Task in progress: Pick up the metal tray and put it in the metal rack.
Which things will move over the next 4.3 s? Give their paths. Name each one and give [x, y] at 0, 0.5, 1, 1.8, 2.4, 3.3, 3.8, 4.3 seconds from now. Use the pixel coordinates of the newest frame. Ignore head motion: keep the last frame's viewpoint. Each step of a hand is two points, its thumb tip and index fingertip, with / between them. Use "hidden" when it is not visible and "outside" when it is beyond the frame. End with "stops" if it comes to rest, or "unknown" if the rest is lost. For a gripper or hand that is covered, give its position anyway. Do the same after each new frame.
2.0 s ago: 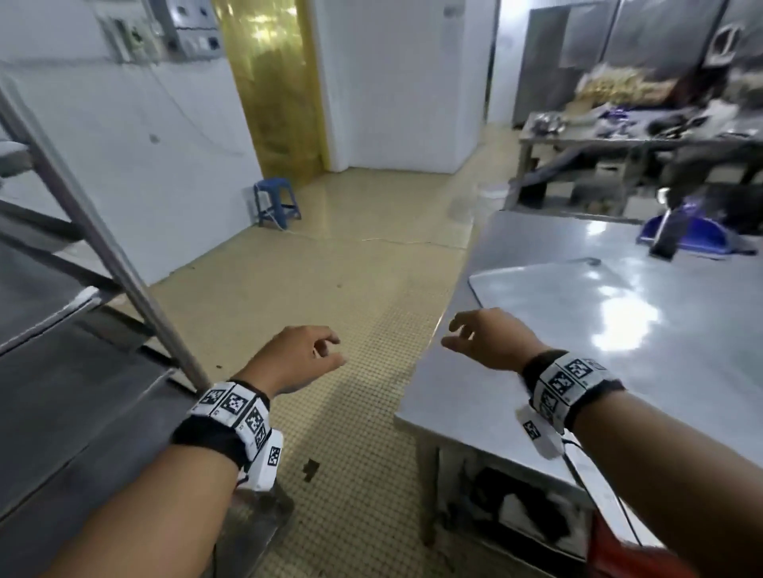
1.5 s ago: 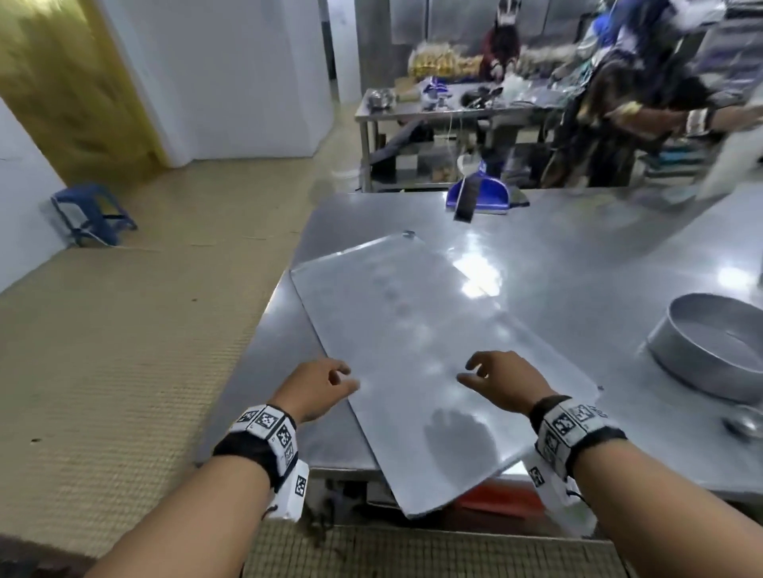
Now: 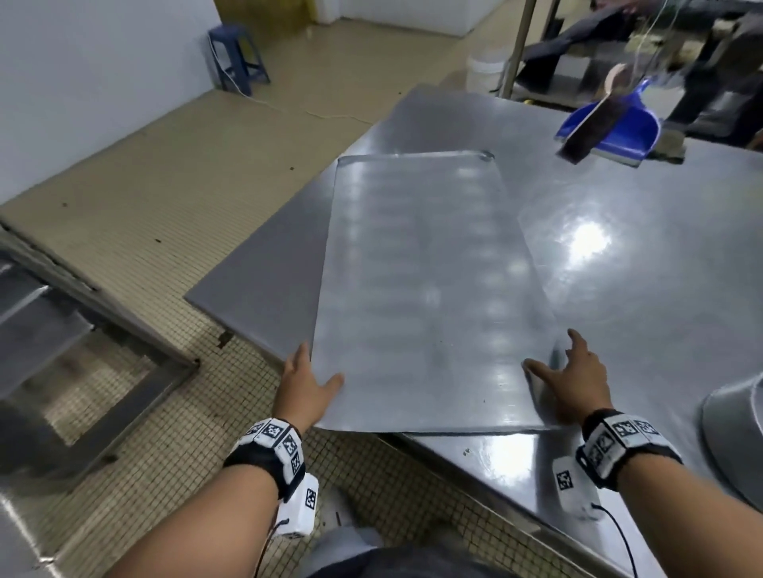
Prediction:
flat metal baking tray: [427, 277] [422, 284] [417, 296] [415, 309] [410, 312] [399, 318] [302, 305] [144, 298]
left hand: [341, 375]/[303, 342] [345, 369]/[307, 342] [322, 375]/[284, 341] [301, 384]/[297, 367] [299, 389]/[292, 363] [281, 396]/[275, 369] [173, 437]/[153, 416] outside
right hand: [522, 363]/[568, 332] [526, 380]/[568, 343] [524, 387]/[563, 355] [535, 392]/[536, 369] [529, 386]/[531, 365] [532, 367]/[549, 358] [453, 334]/[453, 313] [329, 302]/[330, 278]

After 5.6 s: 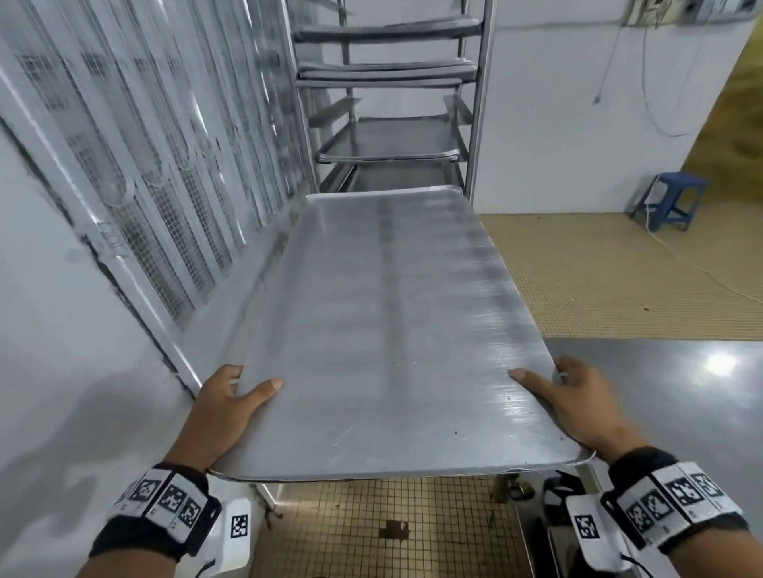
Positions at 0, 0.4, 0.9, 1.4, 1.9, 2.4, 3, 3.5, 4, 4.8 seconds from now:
flat metal baking tray: [393, 307] [369, 278] [365, 253] [381, 231] [380, 210] [384, 193] [384, 184] [381, 175] [379, 171] [388, 177]
left hand: [277, 382]/[263, 379] [267, 336]/[254, 334] [280, 296]/[266, 297] [308, 272]/[295, 276] [320, 248]/[313, 253] [326, 225]/[319, 228] [331, 245]/[326, 221] [330, 235]/[324, 217] [336, 213]/[328, 203] [352, 196]/[343, 189]
right hand: [513, 370]/[541, 390] [469, 339]/[501, 360] [452, 305]/[482, 322] [453, 270]/[477, 288] [442, 249]/[459, 262] [440, 227]/[452, 239] [441, 215]/[455, 228] [425, 238]/[439, 225] [420, 220]/[434, 208] [425, 190]/[438, 187]

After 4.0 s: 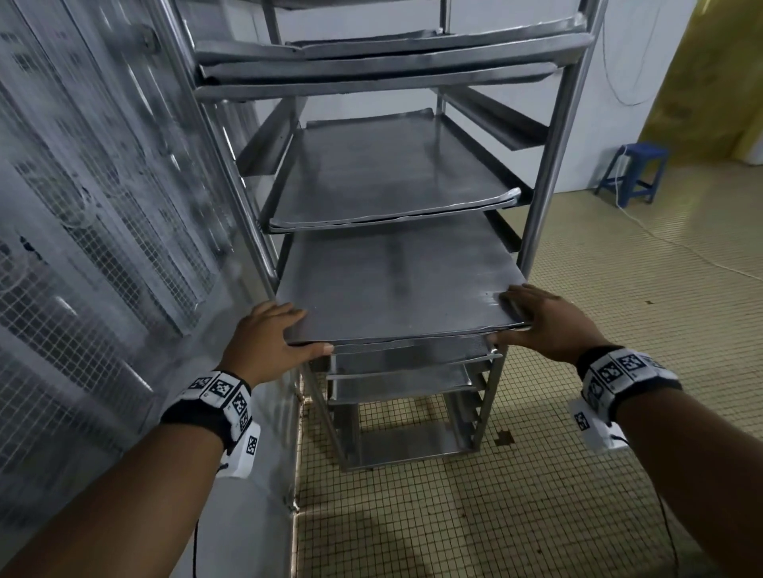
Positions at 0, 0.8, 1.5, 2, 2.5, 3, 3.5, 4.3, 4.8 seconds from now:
flat metal baking tray: [393, 248] [398, 241] [400, 240] [400, 241] [402, 240] [403, 237] [403, 237] [404, 237] [407, 230]
tall wheeled metal tray rack: [393, 209] [393, 209] [393, 209] [393, 209] [393, 209] [393, 209] [393, 209] [401, 193] [403, 186]
left hand: [329, 346]/[302, 309] [341, 284]/[319, 268] [342, 268]/[321, 253] [339, 270]/[318, 256] [334, 272]/[314, 260] [310, 223]/[298, 236] [268, 168]/[233, 161] [240, 162]/[205, 155] [256, 150]/[228, 154]
right hand: [490, 338]/[501, 300] [474, 266]/[480, 245] [465, 254]/[474, 238] [468, 255]/[475, 239] [479, 254]/[486, 248] [503, 205]/[506, 213] [546, 133]/[568, 131] [542, 124]/[557, 132] [540, 118]/[551, 132]

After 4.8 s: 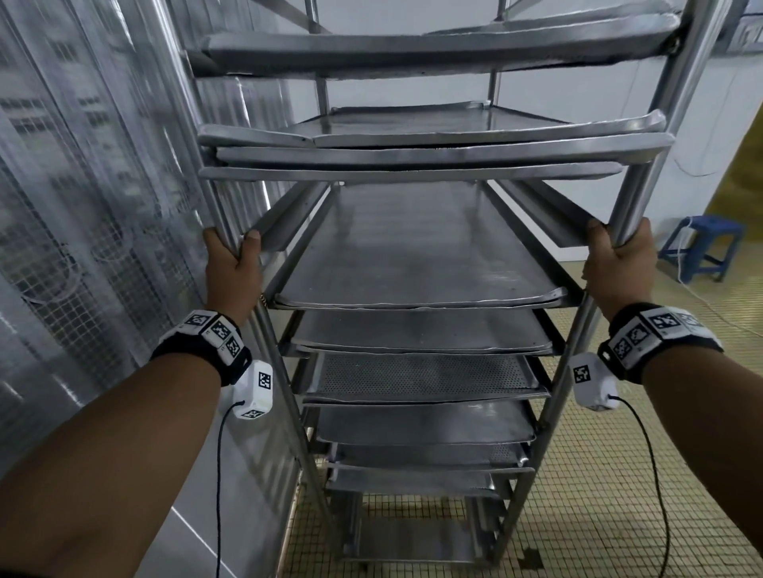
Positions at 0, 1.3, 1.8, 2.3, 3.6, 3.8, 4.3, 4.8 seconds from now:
flat metal baking tray: [420, 330] [430, 298] [429, 288] [442, 270] [455, 238] [456, 233] [459, 228] [477, 218]
tall wheeled metal tray rack: [420, 280] [428, 259] [428, 252] [442, 237] [456, 213] [458, 209] [460, 204] [475, 195]
left hand: [255, 230]/[228, 230] [285, 208]/[261, 210] [292, 203]/[268, 198] [318, 192]/[297, 189] [356, 171]/[343, 174] [361, 168]/[347, 171] [367, 163]/[356, 166] [390, 158]/[380, 162]
right hand: [597, 219]/[610, 235] [578, 206]/[593, 212] [571, 198]/[588, 204] [578, 188]/[590, 193] [567, 166]/[582, 173] [566, 162]/[581, 170] [568, 161]/[580, 169] [579, 154]/[588, 160]

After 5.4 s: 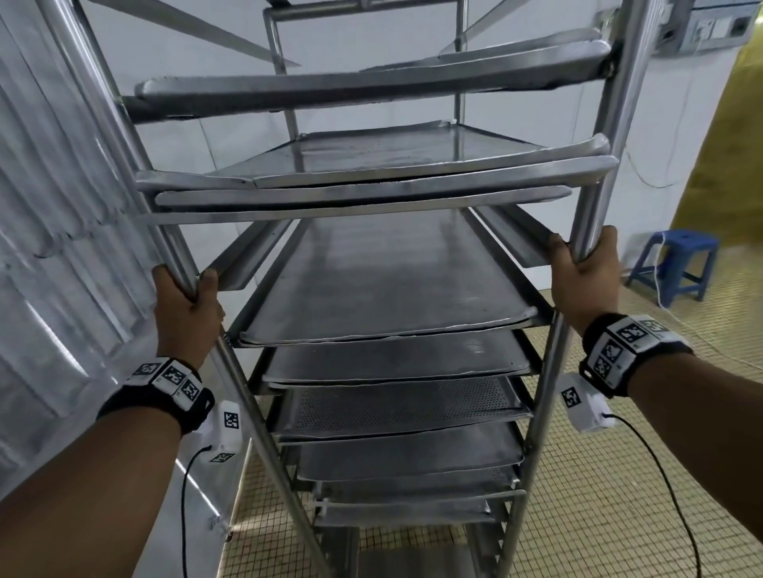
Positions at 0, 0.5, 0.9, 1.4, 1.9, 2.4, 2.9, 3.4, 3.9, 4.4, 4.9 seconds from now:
flat metal baking tray: [395, 359] [398, 321] [391, 295] [375, 266] [365, 241] [371, 221] [370, 212] [368, 204] [367, 201] [363, 199] [361, 197]
tall wheeled metal tray rack: [391, 304] [393, 275] [387, 254] [371, 232] [361, 214] [366, 198] [366, 190] [365, 184] [364, 181] stops
left hand: [210, 268]/[191, 276] [235, 246]/[217, 252] [248, 229]/[234, 237] [254, 211]/[242, 218] [264, 196]/[252, 202] [280, 182]/[270, 188] [286, 177]/[277, 183] [290, 171]/[281, 177] stops
right hand: [560, 235]/[578, 246] [535, 214]/[552, 224] [511, 201]/[528, 211] [476, 188]/[491, 196] [452, 175]/[466, 182] [441, 164]/[453, 170] [434, 158]/[447, 166] [429, 155]/[440, 160] [424, 152]/[434, 158] [422, 151]/[431, 156] [418, 150]/[428, 155]

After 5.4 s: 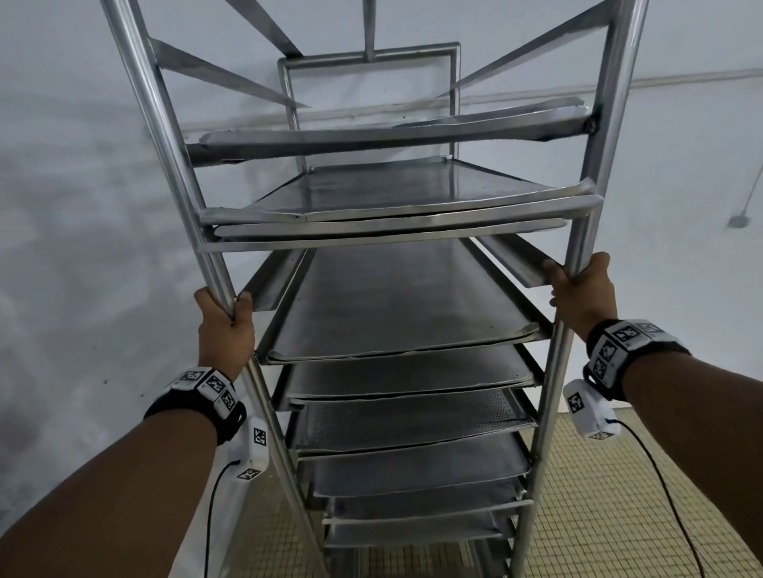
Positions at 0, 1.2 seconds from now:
flat metal baking tray: [408, 372] [403, 354]
tall wheeled metal tray rack: [405, 321] [400, 305]

